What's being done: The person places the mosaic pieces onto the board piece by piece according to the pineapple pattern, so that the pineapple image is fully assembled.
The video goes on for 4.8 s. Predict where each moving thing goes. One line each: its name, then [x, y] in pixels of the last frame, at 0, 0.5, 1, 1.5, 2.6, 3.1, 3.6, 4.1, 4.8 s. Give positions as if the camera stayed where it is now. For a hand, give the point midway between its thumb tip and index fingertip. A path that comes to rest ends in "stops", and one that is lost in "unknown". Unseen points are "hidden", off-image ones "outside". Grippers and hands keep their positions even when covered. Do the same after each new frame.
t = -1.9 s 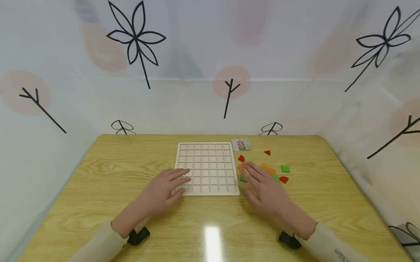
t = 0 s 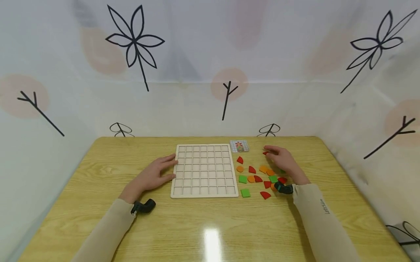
red triangle piece: [265, 154] [265, 154] [266, 153] [265, 154] [266, 150] [255, 150] [232, 150] [216, 151] [207, 152]
right hand: [272, 151] [273, 152] [274, 154] [273, 154] [270, 152] [260, 151] [235, 151] [220, 150] [212, 153]

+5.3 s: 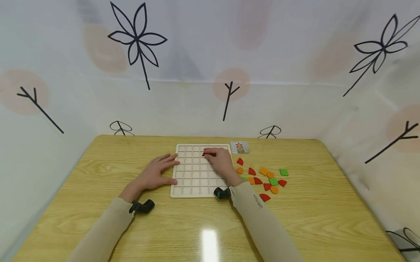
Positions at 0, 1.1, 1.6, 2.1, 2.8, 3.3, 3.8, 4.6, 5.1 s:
orange square piece: [263, 172] [263, 172] [263, 172] [263, 172] [263, 172] [264, 170] [266, 164] [259, 156] [233, 156]
right hand: [209, 154] [211, 153] [230, 146] [264, 160] [268, 170] [270, 170] [273, 163] [265, 157] [240, 157]

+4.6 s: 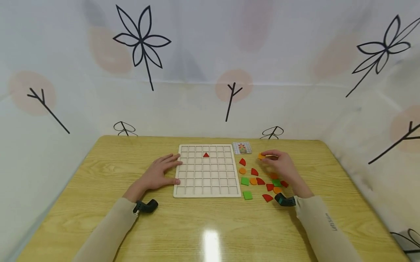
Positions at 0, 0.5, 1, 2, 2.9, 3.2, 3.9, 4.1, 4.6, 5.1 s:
orange square piece: [261, 156] [236, 157] [213, 157] [207, 159] stops
right hand: [268, 158] [243, 158] [220, 159] [214, 162] [213, 160] [213, 161] [233, 155] [249, 158] [264, 167] [260, 170]

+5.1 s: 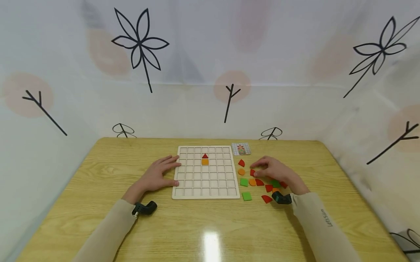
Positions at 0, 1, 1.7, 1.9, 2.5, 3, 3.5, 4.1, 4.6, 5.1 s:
red quarter-circle piece: [253, 172] [254, 169] [253, 160] [247, 158] [222, 158] [214, 159] stops
right hand: [258, 171] [260, 170] [259, 162] [252, 159] [228, 158] [220, 159] stops

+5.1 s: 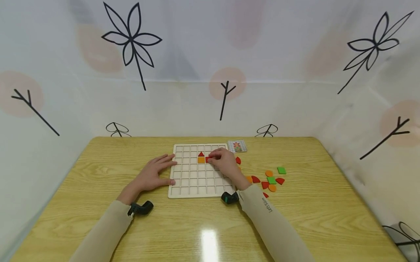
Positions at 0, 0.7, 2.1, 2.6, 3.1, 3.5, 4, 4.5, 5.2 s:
red quarter-circle piece: [238, 160] [238, 160] [238, 161] [239, 157] [229, 154] [214, 156] [207, 155] [197, 156] [193, 159]
right hand: [214, 159] [237, 151] [242, 159] [243, 158] [235, 154] [219, 156] [211, 155] [203, 157] [200, 159]

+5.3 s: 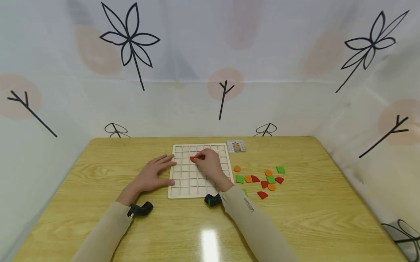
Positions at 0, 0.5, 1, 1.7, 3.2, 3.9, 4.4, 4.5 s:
right hand: [199, 160] [199, 160] [199, 160] [199, 161] [214, 150] [212, 152] [247, 155] [255, 156]

